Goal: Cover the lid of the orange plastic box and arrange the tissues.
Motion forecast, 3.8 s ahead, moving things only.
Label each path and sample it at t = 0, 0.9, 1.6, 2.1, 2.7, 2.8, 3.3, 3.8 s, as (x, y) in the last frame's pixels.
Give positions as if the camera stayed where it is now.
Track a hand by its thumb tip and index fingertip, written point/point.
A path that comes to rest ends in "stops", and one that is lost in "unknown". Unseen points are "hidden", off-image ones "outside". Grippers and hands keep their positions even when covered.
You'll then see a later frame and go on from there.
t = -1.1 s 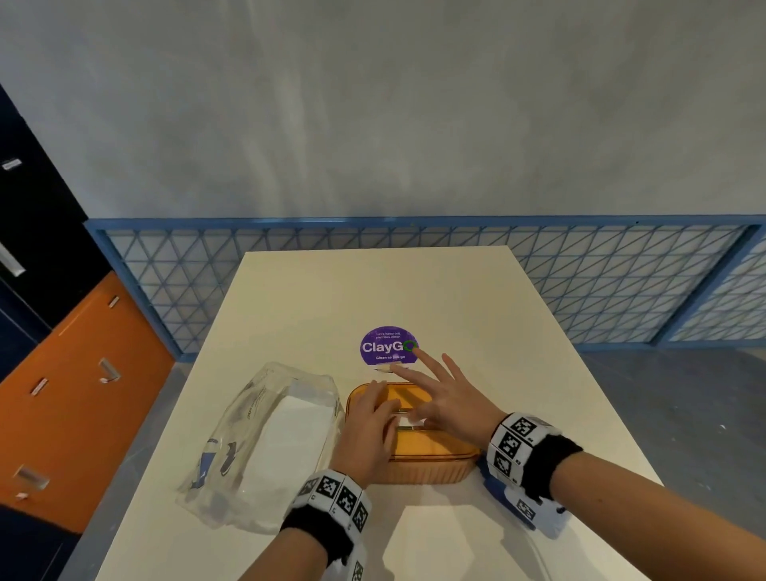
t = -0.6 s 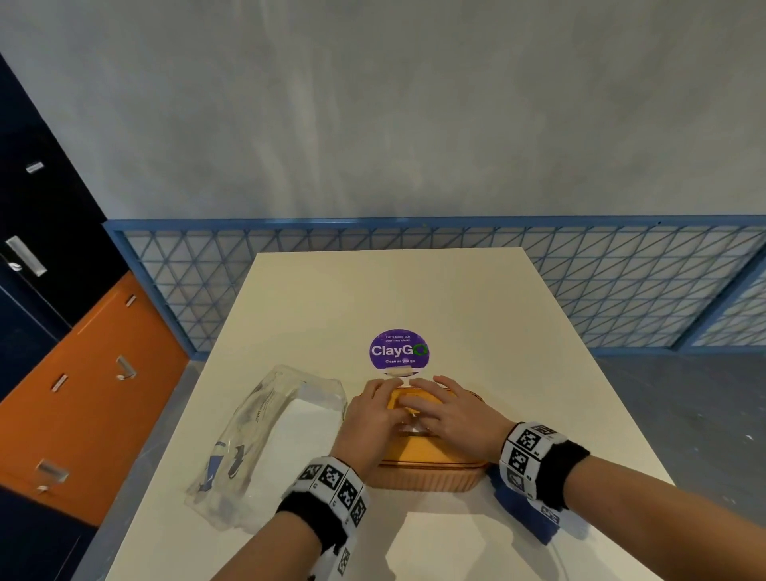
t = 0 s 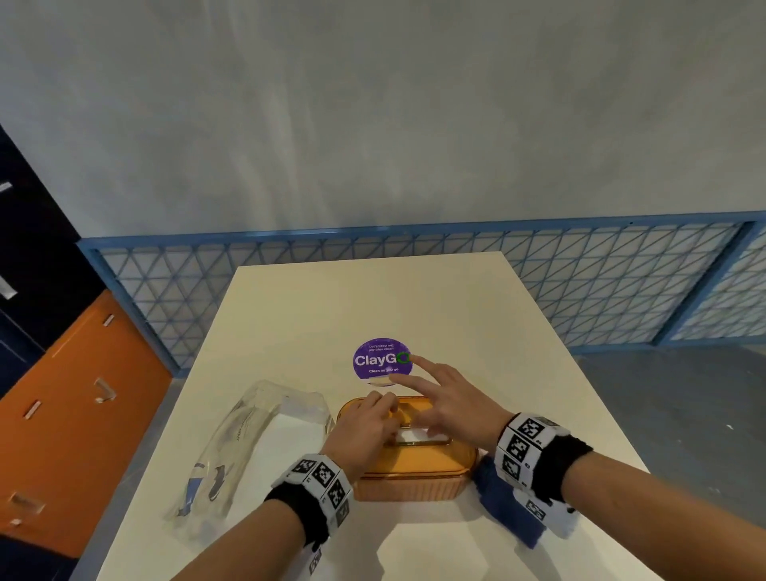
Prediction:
white tissue sheet: (413, 435) (390, 435) (420, 431) (417, 432) (405, 431) (409, 426) (407, 425) (404, 417)
left hand: (391, 451)/(393, 440) (375, 420)/(377, 411) (406, 424)/(409, 416) (412, 427)/(415, 412) (374, 427)/(369, 429) (376, 423)/(371, 426) (370, 430)/(370, 418) (356, 417)/(356, 420)
right hand: (427, 442)/(415, 431) (422, 457)/(397, 438) (421, 415)/(418, 411) (420, 420)/(418, 418) (434, 427)/(432, 418) (435, 416)/(432, 408) (442, 419)/(440, 420) (445, 412)/(445, 408)

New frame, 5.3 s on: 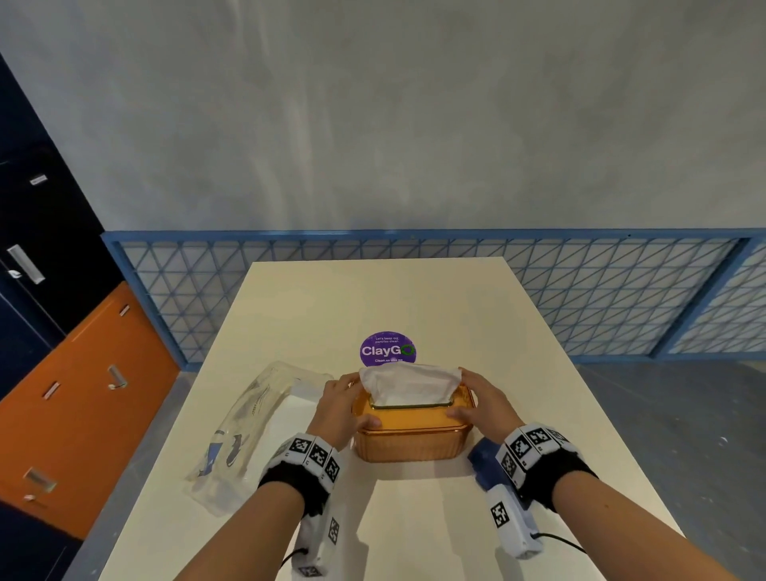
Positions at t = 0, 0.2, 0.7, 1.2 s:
white tissue sheet: (409, 385) (411, 383) (410, 382) (410, 367)
orange plastic box with lid: (412, 422) (414, 420) (414, 420) (412, 403)
left hand: (378, 415)/(372, 377) (368, 386)/(367, 386) (366, 381)/(364, 379) (382, 418)/(372, 365)
right hand: (448, 409)/(452, 371) (456, 393)/(455, 379) (451, 389)/(453, 371) (443, 407)/(452, 355)

